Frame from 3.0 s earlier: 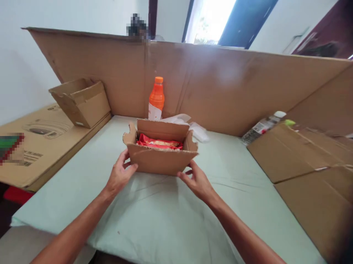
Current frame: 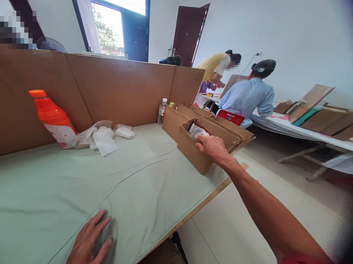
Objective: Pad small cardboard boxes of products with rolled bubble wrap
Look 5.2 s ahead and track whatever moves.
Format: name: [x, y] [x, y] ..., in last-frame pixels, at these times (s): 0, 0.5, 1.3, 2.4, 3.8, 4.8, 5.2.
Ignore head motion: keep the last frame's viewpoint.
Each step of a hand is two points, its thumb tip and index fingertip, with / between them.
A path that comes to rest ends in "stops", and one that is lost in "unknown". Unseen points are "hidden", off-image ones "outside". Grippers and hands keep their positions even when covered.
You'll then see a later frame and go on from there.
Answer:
cardboard box with white snack bags: [201, 145] [108, 191] [53, 166] [53, 168] [56, 168] [50, 167] [50, 167]
short bubble wrap piece: [105, 141] [105, 141] [105, 141] [130, 169] [122, 171] stops
long bubble wrap strip: [125, 132] [125, 132] [125, 132] [125, 132] [119, 149] [122, 164] [118, 165]
left hand: [106, 237]/[110, 219] [83, 237]/[73, 221] [46, 196]/[33, 197] [46, 199]/[34, 201] [46, 200]/[36, 199] [51, 221]/[41, 206] [94, 218]/[91, 197]
right hand: [198, 144]/[198, 143] [151, 167]/[147, 163] [105, 164]/[100, 157] [138, 170]/[139, 174] [117, 152]/[117, 150] [132, 169]/[132, 164] [128, 181]/[129, 183]

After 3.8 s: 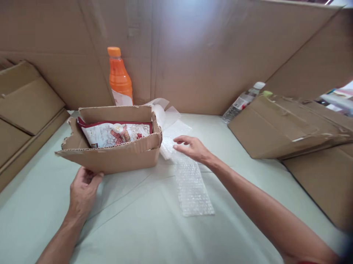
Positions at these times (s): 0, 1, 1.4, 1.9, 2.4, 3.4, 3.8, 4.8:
short bubble wrap piece: [194, 189] [194, 189] [194, 189] [199, 188] [222, 169] [173, 161] [177, 161] [179, 167]
long bubble wrap strip: [172, 141] [172, 162] [173, 166] [173, 178] [174, 181] [177, 204] [178, 201] [181, 200]
left hand: [103, 172]/[97, 166] [107, 210]/[102, 190] [145, 229]/[148, 207] [167, 225]/[174, 218] [172, 242]/[179, 234] outside/[182, 259] outside/[184, 258] [161, 206]/[168, 186]
right hand: [173, 147]/[172, 142] [188, 176]/[186, 168] [184, 195]/[185, 197] [197, 178]/[197, 171] [230, 160]/[233, 163] [180, 162]/[178, 156] [183, 175]/[177, 174] [198, 219]/[196, 202]

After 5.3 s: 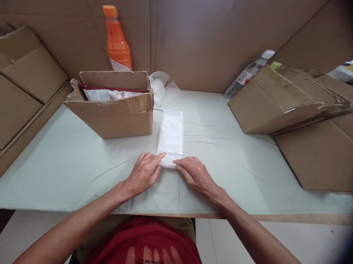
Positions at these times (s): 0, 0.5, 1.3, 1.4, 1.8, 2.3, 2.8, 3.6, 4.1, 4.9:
short bubble wrap piece: [172, 131] [171, 130] [168, 140] [169, 140] [171, 146] [171, 150] [164, 155] [167, 163] [130, 48] [111, 109]
long bubble wrap strip: [170, 156] [169, 147] [169, 154] [170, 155] [170, 155] [170, 157] [164, 156] [166, 163] [118, 42] [109, 108]
left hand: [158, 166]/[166, 155] [161, 148]/[163, 139] [158, 160]/[164, 149] [157, 158]/[163, 148] [157, 166]/[165, 155] [161, 152]/[165, 145] [162, 168]/[158, 150] [131, 151]/[117, 123] [91, 130]/[69, 110] [90, 130]/[78, 114]
right hand: [178, 165]/[173, 162] [176, 161]/[171, 154] [182, 163]/[176, 155] [180, 167]/[174, 160] [177, 166]/[169, 162] [177, 171]/[172, 164] [176, 167]/[171, 158] [170, 161]/[168, 156] [137, 63]/[137, 52] [117, 110]/[118, 110]

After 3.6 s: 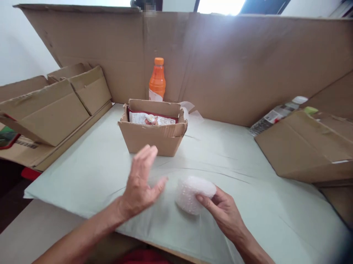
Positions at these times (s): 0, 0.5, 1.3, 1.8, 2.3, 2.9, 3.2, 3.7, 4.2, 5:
cardboard box with white snack bags: [153, 131] [151, 127] [152, 128] [152, 127] [152, 128] [165, 146] [118, 121] [110, 100] [107, 101] [107, 101]
short bubble wrap piece: [194, 194] [189, 99] [145, 130] [146, 129] [148, 124] [163, 145] [120, 117] [114, 95] [113, 92] hidden
long bubble wrap strip: [194, 194] [184, 97] [145, 129] [146, 129] [148, 124] [163, 145] [120, 117] [114, 95] [113, 92] hidden
left hand: [162, 174]/[159, 148] [130, 147]/[127, 131] [129, 147]/[129, 134] [129, 147]/[127, 133] [121, 141]/[114, 126] [139, 184]/[134, 156] [118, 157]/[107, 139] [115, 124]/[113, 117] [115, 124]/[115, 118] [115, 129]/[117, 125]
right hand: [197, 193]/[193, 186] [188, 107]/[189, 100] [149, 132]/[149, 131] [153, 127]/[154, 127] [184, 139]/[187, 130] [188, 154]/[189, 145] [140, 130]/[143, 118] [116, 122]/[125, 113] [116, 120]/[121, 115] [186, 148]/[189, 143]

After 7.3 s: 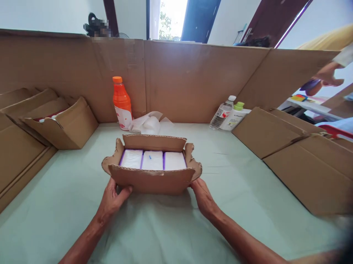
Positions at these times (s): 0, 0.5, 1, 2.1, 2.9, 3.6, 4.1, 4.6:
cardboard box with tissue packs: [153, 167] [145, 162] [145, 159] [139, 161] [149, 147] stops
wide bubble wrap sheet: [151, 122] [151, 122] [158, 119] [220, 174] [221, 176] [183, 231] [182, 251] [163, 249]
left hand: [131, 185]/[127, 175] [122, 180]/[116, 171] [122, 179]/[120, 173] [119, 182]/[112, 181] [135, 201]/[130, 188] [156, 220]/[145, 192] [133, 255]/[139, 252] [130, 261]/[135, 263]
right hand: [188, 174]/[182, 182] [160, 116]/[159, 116] [171, 107]/[172, 108] [170, 187]/[171, 169] [207, 181]/[201, 180] [182, 184]/[184, 182] [217, 229]/[213, 222] [196, 239]/[192, 231]

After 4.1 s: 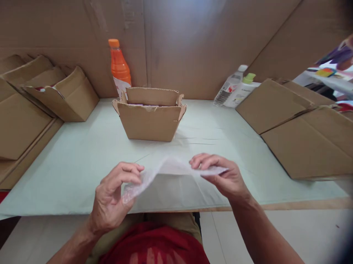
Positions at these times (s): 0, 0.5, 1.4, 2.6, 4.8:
wide bubble wrap sheet: [171, 170] [159, 188] [163, 180] [165, 187] [156, 99]
left hand: [136, 187]/[140, 185] [135, 198]/[139, 200] [152, 192]/[161, 186] [142, 183]/[153, 185] [153, 98]/[139, 112]
right hand: [204, 173]/[202, 171] [187, 189]/[185, 184] [176, 191]/[169, 181] [193, 179]/[187, 177] [157, 97]/[170, 112]

